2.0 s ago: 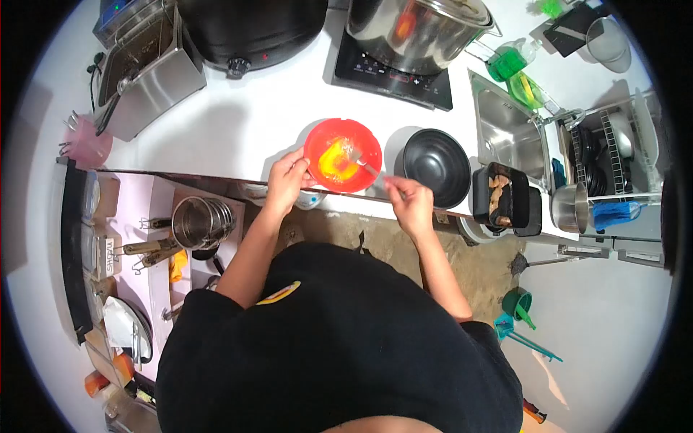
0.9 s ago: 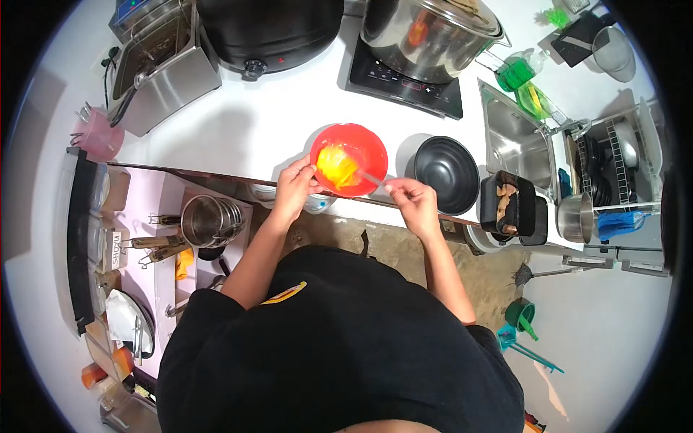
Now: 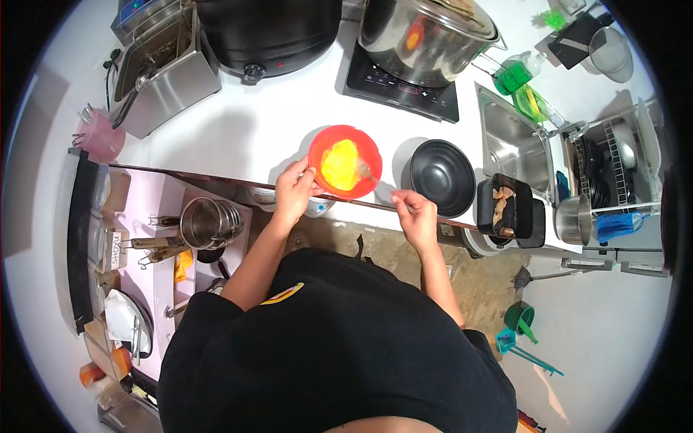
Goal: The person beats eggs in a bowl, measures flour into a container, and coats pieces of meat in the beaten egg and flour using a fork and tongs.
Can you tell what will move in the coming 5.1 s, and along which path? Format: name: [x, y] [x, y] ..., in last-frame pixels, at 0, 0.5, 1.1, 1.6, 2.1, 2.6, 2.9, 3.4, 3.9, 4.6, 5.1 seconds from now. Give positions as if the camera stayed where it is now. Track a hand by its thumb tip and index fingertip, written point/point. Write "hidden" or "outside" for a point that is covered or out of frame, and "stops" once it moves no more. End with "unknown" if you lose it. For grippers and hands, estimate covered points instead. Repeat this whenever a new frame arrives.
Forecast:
red bowl: [344, 161] [344, 161] [341, 161] [340, 159] [335, 155] [331, 151] stops
metal fork: [381, 182] [370, 192] [366, 189] [377, 173] [358, 181] [365, 168] [355, 172] [359, 180] stops
black bowl: [442, 178] [442, 178] [442, 178] [442, 178] [442, 178] [442, 178] [442, 178] [442, 178] [441, 168] [491, 116] [482, 115]
left hand: [315, 168]/[319, 156] [314, 167]/[317, 153] [311, 169]/[314, 157] [313, 175]/[316, 162] [314, 177]/[316, 164] [311, 175]/[311, 161] [314, 173]/[313, 161] [304, 180]/[305, 168] [310, 172]/[309, 162] [300, 176]/[304, 169] [281, 187]/[286, 179]
right hand: [401, 197]/[403, 193] [391, 204]/[390, 203] [386, 199]/[384, 198] [394, 186]/[395, 183] [380, 185]/[379, 185] [381, 181]/[380, 178] [379, 177]/[376, 175] [471, 208]/[469, 212] [463, 200]/[460, 200] [499, 141]/[500, 145] [492, 137]/[491, 140]

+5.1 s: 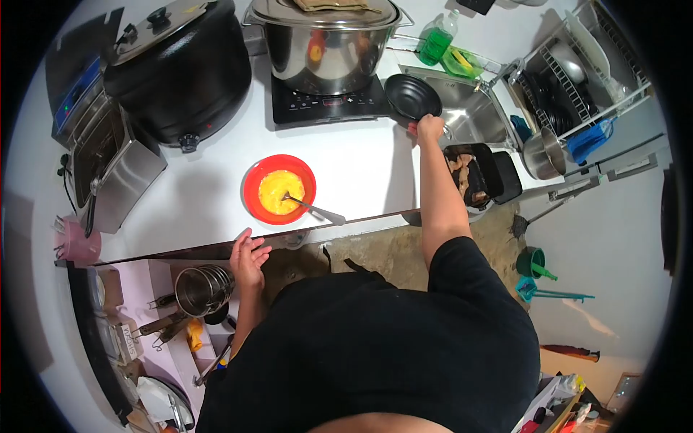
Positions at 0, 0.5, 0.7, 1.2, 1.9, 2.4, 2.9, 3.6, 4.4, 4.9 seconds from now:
black plastic tub: [472, 174] [468, 173] [465, 175] [418, 204] [278, 330] [239, 360] [232, 353] [237, 339] [291, 321] [302, 309]
slim metal tongs: hidden hidden hidden hidden [178, 408] [178, 408] [178, 408] [131, 371] [309, 327] [316, 313]
piece of raw meat: hidden hidden hidden hidden hidden hidden hidden hidden [287, 338] [303, 323]
long strip of raw meat: hidden [467, 177] [462, 180] [418, 212] [270, 341] hidden hidden hidden [274, 310] [274, 310]
left hand: [249, 239]/[251, 230] [326, 264]/[328, 264] [372, 250]/[372, 253] [406, 234]/[398, 237] [280, 383]/[262, 368] [238, 401]/[225, 385] [231, 396]/[221, 381] [236, 390]/[226, 374] [270, 374]/[262, 349] [295, 370]/[280, 345]
right hand: [431, 114]/[432, 117] [503, 150]/[504, 154] [502, 179]/[503, 181] [463, 196]/[467, 200] [252, 316]/[260, 316] [176, 406]/[174, 406] [174, 423]/[170, 422] [132, 394]/[122, 386] [319, 346]/[319, 346] [339, 332]/[345, 334]

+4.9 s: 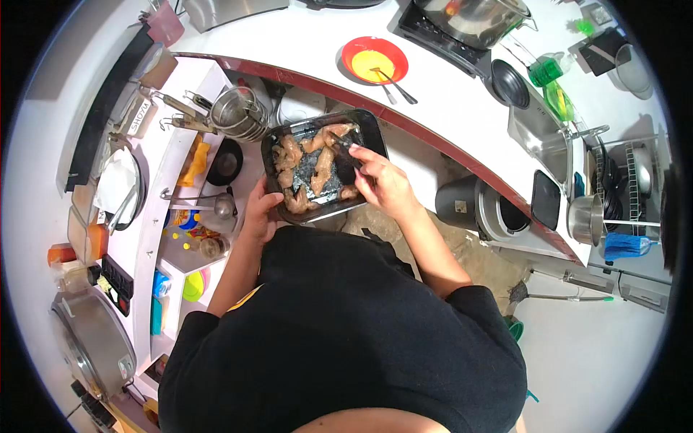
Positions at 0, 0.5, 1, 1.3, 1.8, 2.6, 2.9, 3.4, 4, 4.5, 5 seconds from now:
black plastic tub: [324, 165] [305, 142] [303, 130] [305, 137] [309, 127] [312, 135] [311, 124] [312, 122] [277, 140] [205, 165] [294, 139]
slim metal tongs: [345, 153] [387, 111] [387, 66] [313, 108] [396, 67] [312, 141] [347, 118] [411, 55] [361, 31] [186, 80] [515, 144]
piece of raw meat: [338, 131] [338, 103] [342, 58] [337, 51] [337, 51] [337, 51] [337, 51] hidden hidden hidden hidden
piece of raw meat: [313, 143] [313, 143] [313, 143] [307, 119] [357, 65] [339, 59] [339, 59] hidden hidden hidden hidden
long strip of raw meat: [322, 170] [322, 170] [322, 170] [322, 170] [322, 170] [313, 139] [315, 122] [371, 49] [379, 64] stops
left hand: [283, 193]/[285, 167] [262, 168]/[269, 149] [260, 155]/[267, 141] [263, 152]/[271, 132] [263, 145]/[273, 132] [266, 152]/[275, 133] [265, 143]/[274, 125] [269, 140]/[277, 128] [229, 170]/[245, 150] [177, 209]/[186, 181] [228, 169]/[257, 134]
right hand: [361, 169]/[369, 166] [409, 120]/[424, 117] [382, 62]/[395, 57] [323, 118]/[323, 110] [408, 71]/[424, 66] [333, 146]/[329, 142] [355, 116]/[364, 108] [420, 59]/[437, 54] [364, 20]/outside [152, 95]/[147, 94] [502, 118]/[510, 109]

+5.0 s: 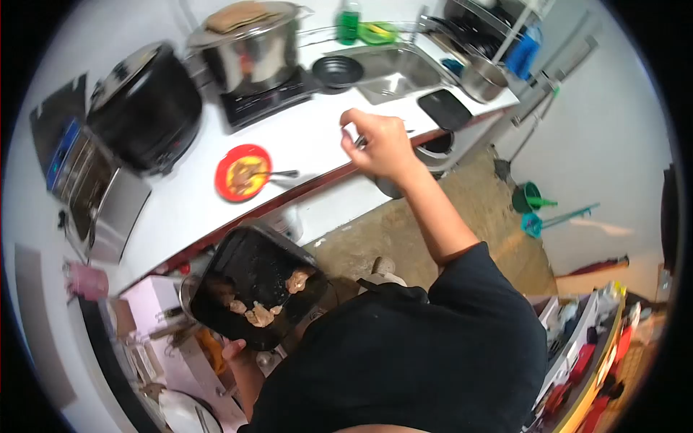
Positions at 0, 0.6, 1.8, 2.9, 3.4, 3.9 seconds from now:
black plastic tub: [258, 286] [423, 151] [544, 130] [531, 111] [508, 80] hidden
printed rectangular tub lid: [444, 109] [489, 96] [542, 129] [526, 109] [502, 78] hidden
slim metal tongs: [379, 136] [519, 112] hidden hidden hidden hidden
gray refrigerator door: hidden hidden [551, 100] [570, 118] [569, 119] [555, 106]
left hand: [244, 345]/[234, 306] [420, 180]/[402, 164] [539, 126]/[536, 123] [529, 113]/[527, 115] [513, 81]/[512, 84] [497, 219]/[495, 222]
right hand: [352, 139]/[350, 128] [515, 109]/[515, 112] [558, 141]/[555, 143] [581, 149]/[581, 149] [577, 147]/[577, 146] [556, 116]/[555, 105]

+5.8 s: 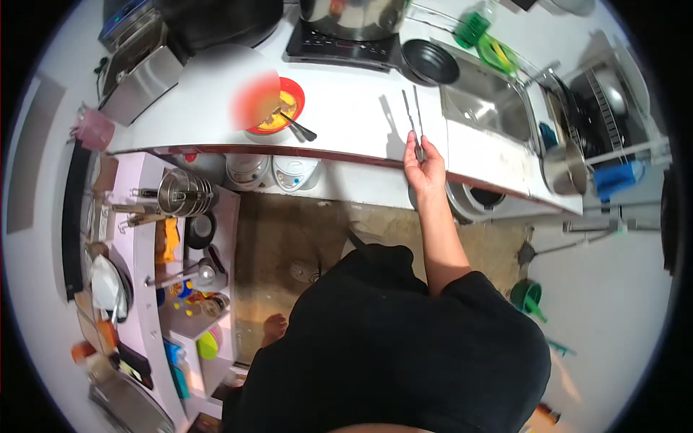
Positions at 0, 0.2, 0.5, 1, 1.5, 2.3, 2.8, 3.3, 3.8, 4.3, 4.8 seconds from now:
slim metal tongs: [415, 121] [450, 157] [544, 194] [153, 74] [77, 253] [115, 274] [115, 274] [115, 274] [115, 274] hidden hidden
clear plastic flour container: hidden hidden hidden hidden hidden hidden hidden hidden [243, 351] [273, 317] [339, 244]
round blue lid: hidden hidden hidden hidden hidden hidden hidden hidden [231, 357] [287, 337] [447, 204]
left hand: [275, 314]/[282, 312] [228, 292]/[232, 294] [229, 270]/[231, 272] [225, 307]/[226, 303] [328, 355]/[333, 352] [279, 358]/[285, 361] [280, 394]/[272, 392] [258, 381]/[256, 379] [209, 344]/[220, 340] [252, 302]/[273, 308] [334, 227]/[347, 231]
right hand: [427, 139]/[422, 136] [459, 178]/[456, 172] [535, 215]/[539, 202] [173, 65]/[152, 63] [74, 241]/[73, 248] [161, 306]/[159, 304] [172, 299]/[174, 289] [175, 302]/[177, 292] [231, 347]/[231, 338] [301, 334]/[287, 319] [445, 199]/[435, 191]

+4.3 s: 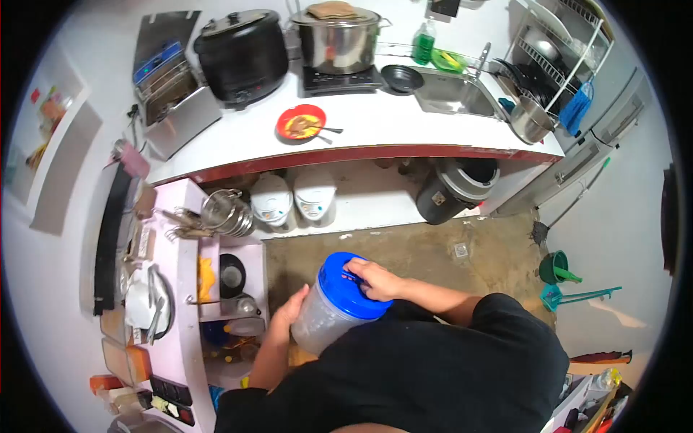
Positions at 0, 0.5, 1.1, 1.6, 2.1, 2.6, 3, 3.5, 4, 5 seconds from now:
clear plastic flour container: [327, 314] [373, 240] [361, 217] [367, 215] [397, 110] [383, 99] [378, 86] [370, 81] [370, 86] hidden
round blue lid: [355, 285] [444, 146] [443, 110] [443, 110] [443, 110] [443, 110] [443, 110] [443, 110] [443, 110] hidden
wide metal tongs: hidden [394, 217] [376, 187] [377, 185] [409, 98] [389, 78] [410, 69] [452, 79] [445, 115] hidden
left hand: [309, 284]/[329, 292] [369, 206]/[379, 211] [361, 188]/[368, 187] [365, 195]/[365, 192] [372, 101]/[372, 93] [405, 94]/[365, 69] [412, 100]/[375, 74] [407, 94]/[375, 70] [377, 240]/[361, 220] [325, 402]/[321, 401]
right hand: [366, 285]/[351, 272] [442, 144]/[433, 141] [451, 141]/[454, 141] [437, 160]/[438, 137] [437, 125]/[447, 81] [392, 72]/[394, 68] [402, 72]/[408, 71] [480, 100]/[471, 101] [459, 134]/[466, 129] [283, 405]/[285, 404]

